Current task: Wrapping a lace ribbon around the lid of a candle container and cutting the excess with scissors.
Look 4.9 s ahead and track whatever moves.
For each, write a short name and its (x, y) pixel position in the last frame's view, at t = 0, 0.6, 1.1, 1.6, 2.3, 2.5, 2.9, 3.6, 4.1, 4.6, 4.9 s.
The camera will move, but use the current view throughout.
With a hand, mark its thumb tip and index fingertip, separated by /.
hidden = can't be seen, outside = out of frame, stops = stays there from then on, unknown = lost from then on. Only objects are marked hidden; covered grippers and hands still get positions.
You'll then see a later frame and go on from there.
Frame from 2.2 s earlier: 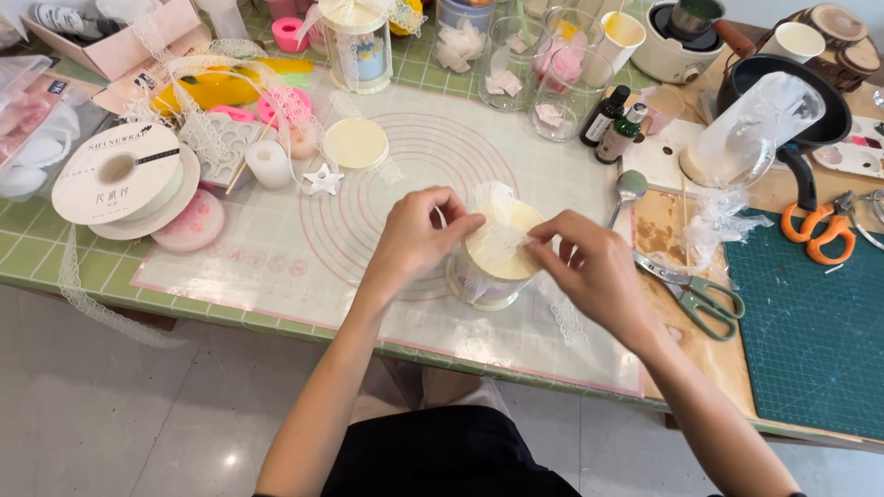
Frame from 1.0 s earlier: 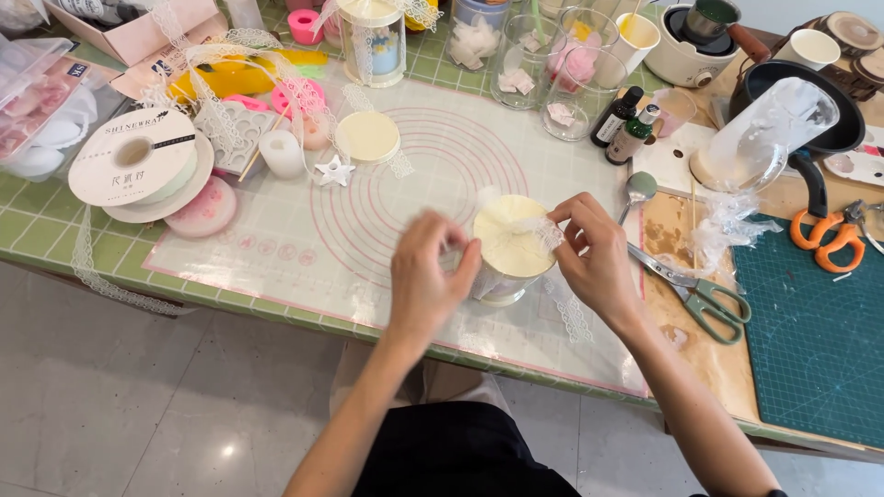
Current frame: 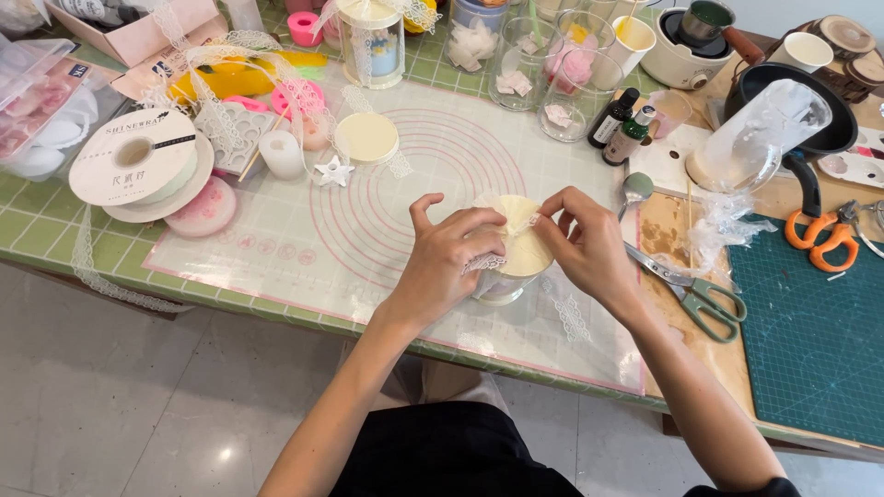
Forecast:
white lace ribbon: (514, 231) (504, 233) (506, 229) (501, 231) (505, 235) (505, 235) (496, 223) (509, 233) (504, 234) stops
left hand: (482, 267)/(496, 260) (482, 151)/(490, 160) (485, 216)/(469, 228) (468, 222)/(453, 242) (489, 221)/(480, 201) (512, 240)/(501, 214) (465, 233)/(476, 212) (485, 259)/(499, 251) (476, 256)/(486, 246) (468, 265)/(477, 258) (461, 208)/(472, 178)
right hand: (537, 221)/(545, 218) (531, 241)/(537, 236) (538, 224)/(545, 235) (542, 226)/(550, 243) (554, 230)/(542, 222) (541, 229)/(530, 215) (503, 226)/(504, 175) (548, 210)/(539, 207) (525, 231)/(519, 221) (539, 236)/(538, 222) (543, 243)/(531, 228)

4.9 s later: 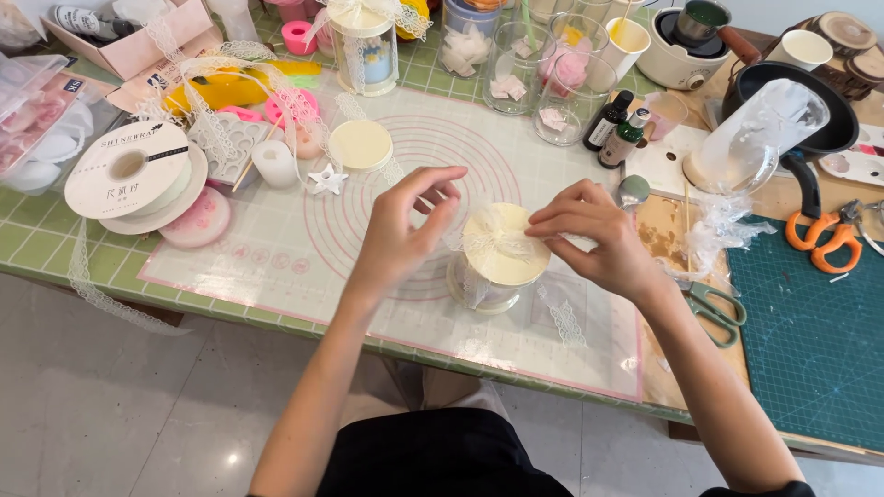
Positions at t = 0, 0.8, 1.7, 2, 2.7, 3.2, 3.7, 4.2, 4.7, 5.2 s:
left hand: (458, 211)/(469, 181) (495, 217)/(478, 222) (502, 209)/(495, 192) (494, 198)/(488, 180) (482, 190)/(463, 178) (475, 234)/(487, 199) (485, 256)/(481, 251) (472, 264)/(479, 259) (500, 236)/(519, 230) (499, 230)/(510, 203)
right hand: (543, 245)/(530, 229) (556, 254)/(537, 244) (519, 240)/(528, 242) (523, 237)/(532, 247) (527, 252)/(539, 260) (545, 239)/(539, 223) (511, 279)/(529, 252) (529, 237)/(543, 239) (547, 250)/(541, 230) (522, 306)/(545, 203)

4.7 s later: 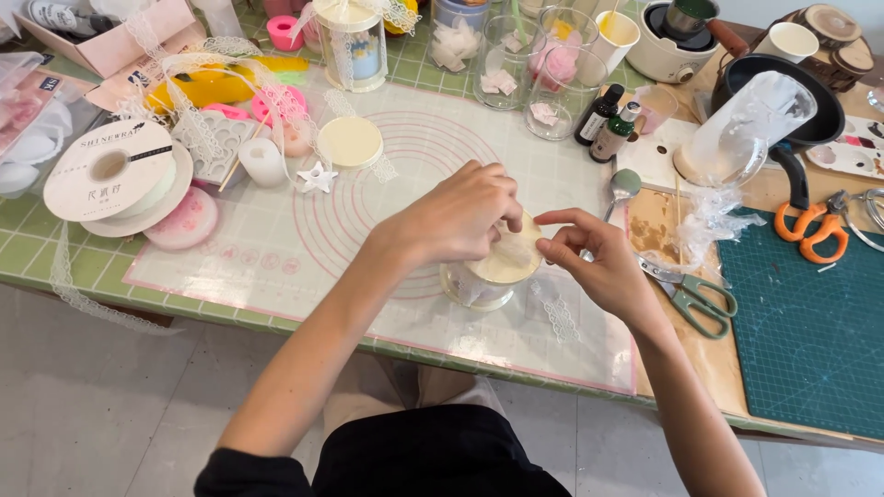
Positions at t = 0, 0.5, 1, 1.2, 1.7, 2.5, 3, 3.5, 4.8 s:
white lace ribbon: (508, 240) (489, 229) (487, 231) (487, 233) (493, 229) (501, 227) (502, 229) (498, 234) (484, 224)
left hand: (494, 232)/(512, 226) (492, 226)/(503, 199) (501, 215)/(506, 198) (502, 220)/(508, 197) (468, 284)/(454, 271) (500, 280)/(458, 181) (508, 285)/(467, 188) (483, 262)/(452, 178) (458, 216)/(458, 217)
right hand: (541, 246)/(535, 226) (516, 302)/(538, 199) (484, 303)/(513, 195) (501, 300)/(514, 197) (506, 284)/(509, 203) (546, 233)/(513, 212) (534, 248)/(519, 196) (546, 210)/(528, 198) (494, 234)/(502, 227)

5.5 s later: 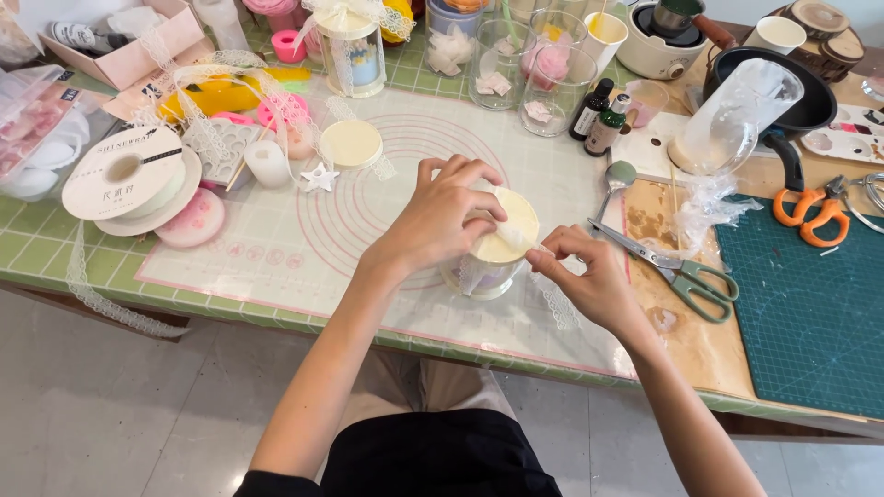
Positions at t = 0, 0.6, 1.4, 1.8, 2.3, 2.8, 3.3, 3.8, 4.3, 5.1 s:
white lace ribbon: (506, 229) (503, 226) (489, 215) (482, 212) (487, 214) (489, 216) (491, 217) (489, 218) (494, 218) (487, 218)
left hand: (489, 230)/(499, 224) (488, 228)/(487, 222) (484, 213)/(470, 207) (475, 206)/(460, 213) (476, 206)/(457, 217) (477, 210)/(464, 212) (477, 209)/(462, 215) (492, 184)/(480, 181) (486, 189)/(464, 195) (478, 212)/(472, 169)
right hand: (528, 261)/(536, 268) (553, 260)/(551, 280) (491, 242)/(506, 208) (487, 217)/(496, 215) (502, 235)/(514, 231) (525, 208)/(523, 216) (508, 218)/(513, 223) (507, 221)/(511, 222) (518, 229)/(523, 232) (545, 224)/(531, 211)

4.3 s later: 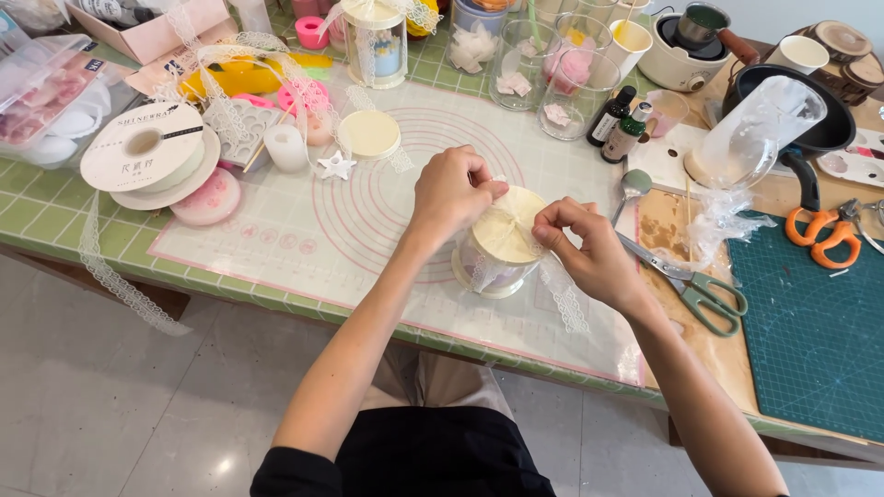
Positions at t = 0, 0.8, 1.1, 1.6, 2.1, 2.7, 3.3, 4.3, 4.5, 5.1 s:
left hand: (505, 190)/(483, 195) (499, 213)/(496, 169) (501, 222)/(506, 212) (492, 236)/(488, 235) (515, 180)/(526, 171) (527, 219)/(519, 214) (525, 201)/(514, 201) (487, 199)/(482, 174) (489, 193)/(485, 178) (508, 231)/(508, 217)
right hand: (536, 232)/(540, 236) (564, 228)/(550, 215) (515, 235)/(521, 220) (526, 218)/(528, 214) (559, 241)/(559, 230) (546, 250)/(550, 240) (522, 270)/(525, 271) (547, 207)/(551, 209) (546, 210)/(544, 203) (541, 235)/(566, 235)

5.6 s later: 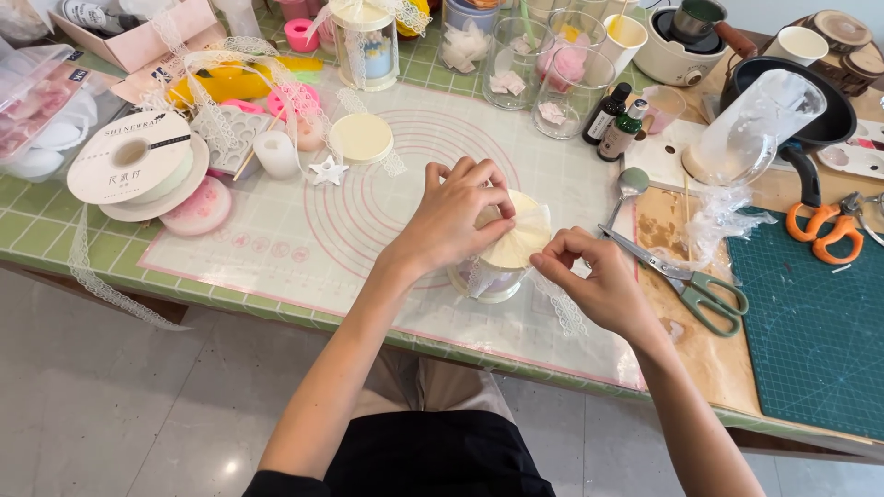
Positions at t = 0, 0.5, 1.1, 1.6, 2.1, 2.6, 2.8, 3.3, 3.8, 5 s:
white lace ribbon: (519, 226) (518, 226) (508, 217) (505, 219) (505, 213) (503, 219) (505, 216) (495, 216) (503, 219) (505, 221)
left hand: (510, 231)/(503, 222) (511, 228)/(504, 219) (495, 204)/(473, 202) (482, 208)/(463, 213) (493, 236)/(498, 200) (490, 220)/(496, 215) (501, 217)/(495, 219) (484, 220)/(476, 240) (472, 222)/(441, 244) (491, 295)/(494, 295)
right hand: (535, 263)/(544, 268) (541, 266)/(548, 274) (539, 209)/(546, 211) (543, 210)/(549, 223) (513, 226)/(517, 203) (514, 226)/(511, 212) (512, 223)/(512, 213) (509, 225)/(510, 219) (527, 219)/(533, 199) (537, 299)/(522, 307)

